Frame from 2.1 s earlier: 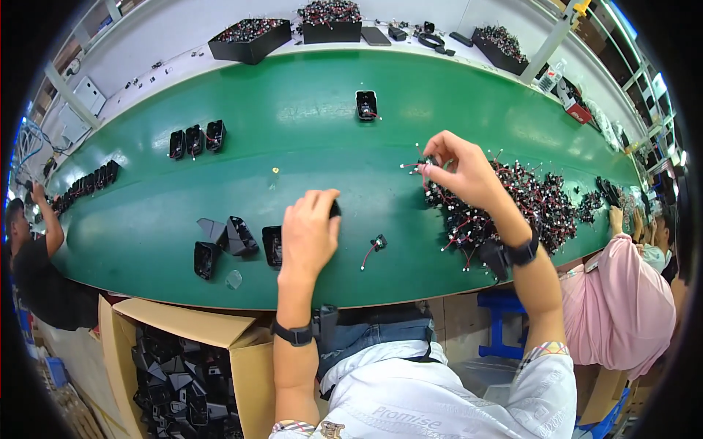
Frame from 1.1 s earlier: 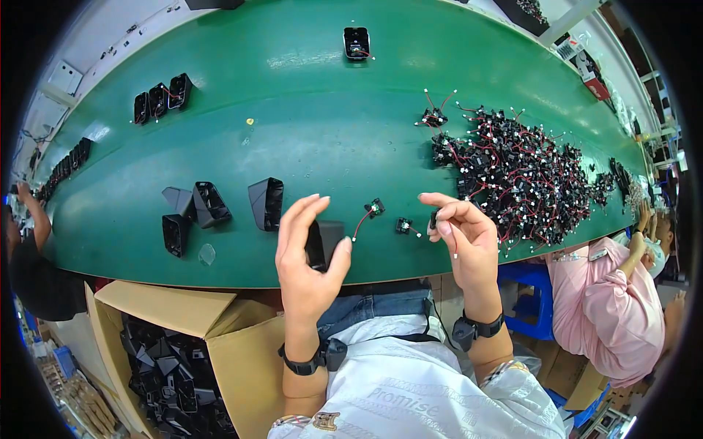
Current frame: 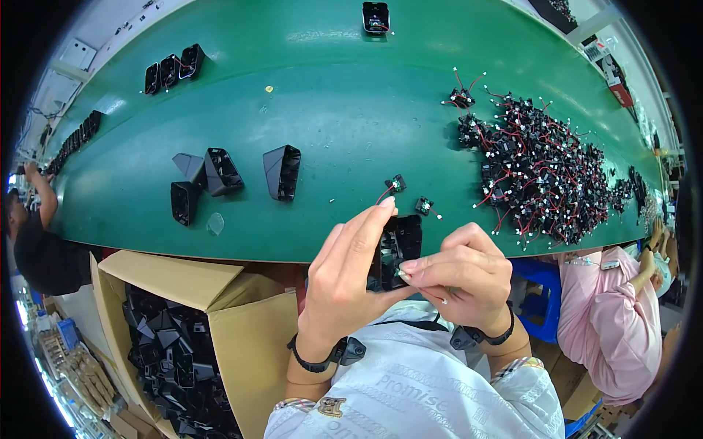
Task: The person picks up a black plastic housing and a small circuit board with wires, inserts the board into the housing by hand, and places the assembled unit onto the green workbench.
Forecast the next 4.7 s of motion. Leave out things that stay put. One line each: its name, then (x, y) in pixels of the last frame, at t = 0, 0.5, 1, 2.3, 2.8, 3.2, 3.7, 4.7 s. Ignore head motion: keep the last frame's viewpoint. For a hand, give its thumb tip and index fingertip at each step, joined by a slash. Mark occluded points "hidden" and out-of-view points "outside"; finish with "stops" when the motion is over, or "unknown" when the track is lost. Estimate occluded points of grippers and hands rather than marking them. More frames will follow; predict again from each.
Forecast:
black plastic housing: (400, 251) (407, 258) (409, 258) (426, 252) (404, 234) (380, 231) (389, 263) (399, 267)
left hand: (420, 272)/(387, 199) (425, 282)/(409, 206) (434, 295)/(416, 206) (434, 264)/(419, 188) (441, 254)/(388, 201) (429, 251)/(373, 190) (431, 312)/(408, 211) (424, 288)/(421, 216)
right hand: (410, 276)/(416, 279) (430, 284)/(429, 277) (410, 282)/(442, 288) (433, 276)/(451, 237) (440, 262)/(445, 222) (429, 263)/(433, 225) (424, 281)/(427, 263) (427, 274)/(433, 260)

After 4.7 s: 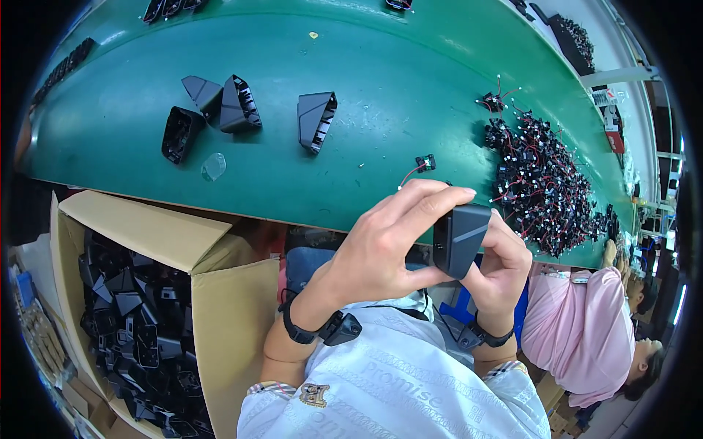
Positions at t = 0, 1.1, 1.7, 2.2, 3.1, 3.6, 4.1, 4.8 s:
black plastic housing: (461, 238) (459, 237) (453, 222) (477, 110) (421, 6) outside stops
black plastic housing: (316, 121) (316, 121) (316, 121) (316, 121) (318, 124) (334, 130) (346, 147) (370, 155)
small circuit board with wires: (445, 192) (445, 192) (445, 192) (445, 192) (445, 192) (445, 194) (434, 194) (433, 226)
left hand: (447, 269)/(468, 195) (454, 275)/(454, 191) (451, 251)/(444, 175) (365, 181)/(338, 134) (345, 152)/(331, 112) (353, 154)/(332, 110) (364, 173)/(337, 118) (428, 240)/(429, 213)
right hand: (448, 256)/(460, 242) (454, 255)/(464, 247) (460, 274)/(462, 245) (468, 166)/(478, 144) (411, 30)/(422, 12) (432, 207)/(442, 187) (435, 203)/(435, 188) (440, 225)/(450, 222)

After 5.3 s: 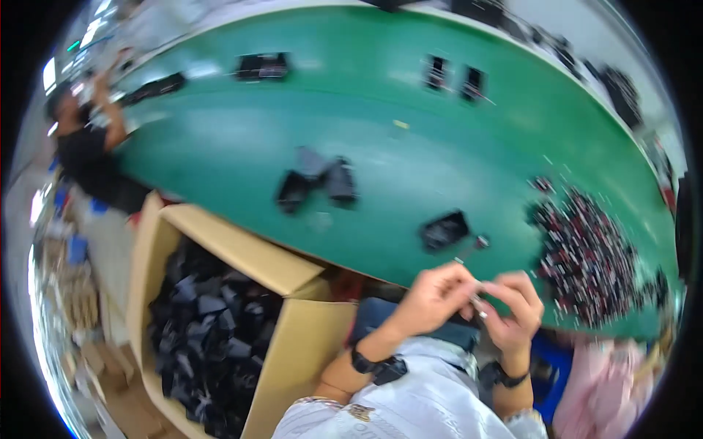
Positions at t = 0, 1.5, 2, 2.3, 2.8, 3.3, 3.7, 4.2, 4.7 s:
black plastic housing: (445, 232) (454, 233) (461, 250) (456, 243) (477, 279) (484, 287) (491, 276) (509, 270) (500, 273)
small circuit board with wires: (475, 299) (485, 272) (463, 256) (485, 261) (467, 295) (462, 300) (461, 296) hidden hidden
left hand: (472, 285)/(474, 289) (450, 247)/(449, 209) (463, 267)/(445, 212) (456, 265)/(445, 212) (464, 305)/(472, 238) (464, 311)/(484, 253) (468, 305)/(473, 248) (494, 295)/(497, 246) (494, 303)/(489, 246)
right hand: (479, 300)/(487, 288) (487, 272)/(492, 271) (467, 260)/(470, 257) (491, 265)/(495, 261) (471, 300)/(479, 294) (468, 304)/(474, 296) (467, 308)/(470, 290) (503, 300)/(492, 296) (504, 299)/(490, 300)

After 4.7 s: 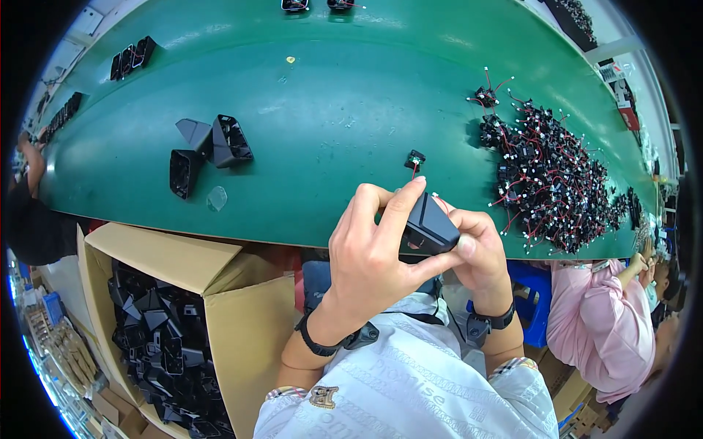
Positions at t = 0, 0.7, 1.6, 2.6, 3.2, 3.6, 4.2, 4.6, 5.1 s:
black plastic housing: (429, 225) (424, 26) (384, 2) stops
black plastic housing: (231, 142) (233, 130) (335, 150) (339, 154) (339, 154) (339, 154) (339, 154) (377, 226) (391, 262)
small circuit board with wires: (414, 159) (414, 159) (421, 171) (403, 227) (398, 222) (402, 217) (415, 209) (410, 220) (393, 280)
left hand: (444, 247)/(419, 179) (275, 162)/(258, 138) (353, 178)/(340, 159) (398, 218)/(388, 195) (396, 217)/(388, 189) (398, 216)/(389, 188) (347, 184)/(307, 118) (377, 255)/(383, 188) (369, 266)/(403, 204)
right hand: (455, 244)/(438, 247) (415, 53)/(418, 40) (427, 183)/(424, 161) (423, 239)/(415, 220) (420, 236)/(406, 219) (413, 233)/(410, 214) (425, 217)/(426, 208) (421, 221)/(430, 214) (402, 282)/(414, 274)

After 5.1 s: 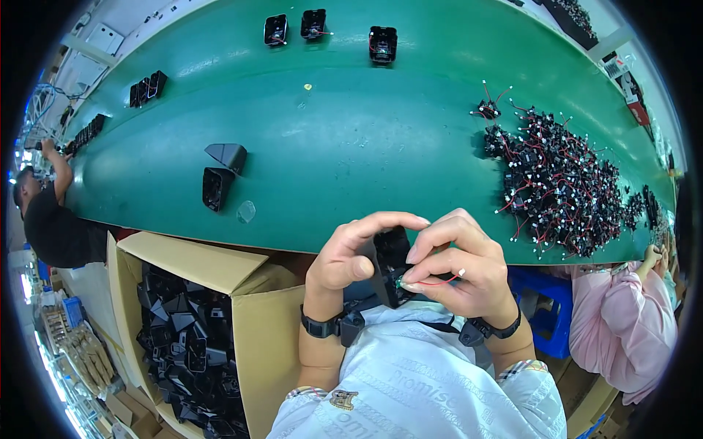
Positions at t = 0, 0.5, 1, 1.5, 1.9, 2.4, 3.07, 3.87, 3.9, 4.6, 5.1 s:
black plastic housing: (392, 263) (399, 255) (402, 247) (414, 239) (436, 202) (398, 45) (380, 43) stops
black plastic housing: (216, 189) (216, 189) (216, 189) (216, 189) (216, 189) (220, 184) (290, 204) (328, 194) (328, 195) (366, 226) (362, 220)
small circuit board with wires: (400, 283) (392, 273) (391, 268) hidden hidden hidden hidden hidden hidden hidden hidden
small circuit board with wires: hidden hidden hidden hidden hidden hidden hidden (464, 115) (463, 115) (425, 199) (425, 199)
small tangle of wired circuit boards: (488, 110) (488, 110) (488, 110) (488, 110) (488, 110) (488, 110) (488, 110) (449, 119) stops
left hand: (370, 265)/(410, 215) (361, 252)/(402, 210) (366, 210)/(412, 215) (391, 209)/(407, 208) (332, 194)/(330, 185) (245, 181)/(207, 174) (307, 201)/(292, 192) (351, 201)/(342, 194) (351, 201)/(342, 194) (382, 240)/(363, 205) (382, 246)/(351, 200)
right hand: (406, 284)/(416, 276) (402, 273)/(403, 267) (406, 267)/(404, 260) (412, 287)/(421, 261) (471, 238)/(435, 199) (402, 68)/(407, 56) (516, 99)/(522, 93) (470, 122)/(482, 113) (470, 123)/(482, 115) (436, 222)/(454, 225) (421, 211)/(423, 193)

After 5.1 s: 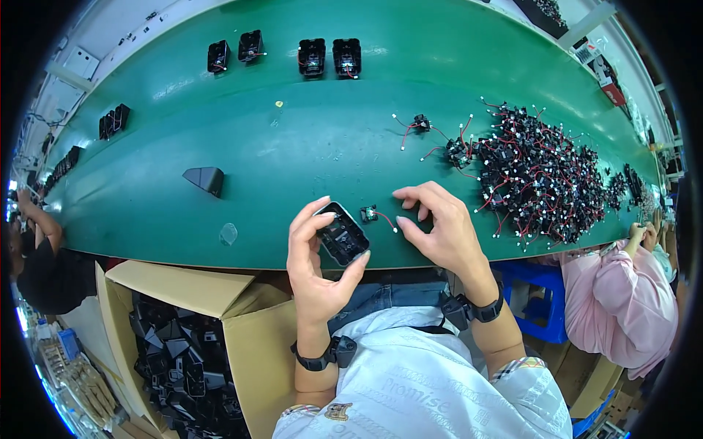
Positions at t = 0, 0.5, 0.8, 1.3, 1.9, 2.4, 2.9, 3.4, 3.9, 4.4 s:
black plastic housing: (342, 234) (335, 239) (338, 241) (362, 249) (375, 270) (358, 276) (367, 279) (366, 282) (370, 283) (376, 256)
small circuit board with wires: (369, 214) (379, 219) (381, 223) (383, 256) (392, 267) (372, 291) (366, 292) (362, 294) hidden hidden
left hand: (365, 257)/(328, 215) (359, 263)/(316, 213) (360, 266)/(324, 217) (385, 275)/(346, 224) (396, 308)/(360, 230) (300, 238)/(368, 268) (321, 243)/(378, 259) (321, 259)/(374, 253) (341, 275)/(385, 249) (358, 231)/(376, 230)
right hand: (401, 218)/(400, 200) (384, 220)/(380, 211) (391, 219)/(390, 214) (391, 258)/(396, 249) (408, 272)/(405, 264) (384, 293)/(383, 286) (387, 297)/(379, 292) (385, 296)/(377, 292) (385, 298)/(378, 298) (385, 290)/(386, 269)

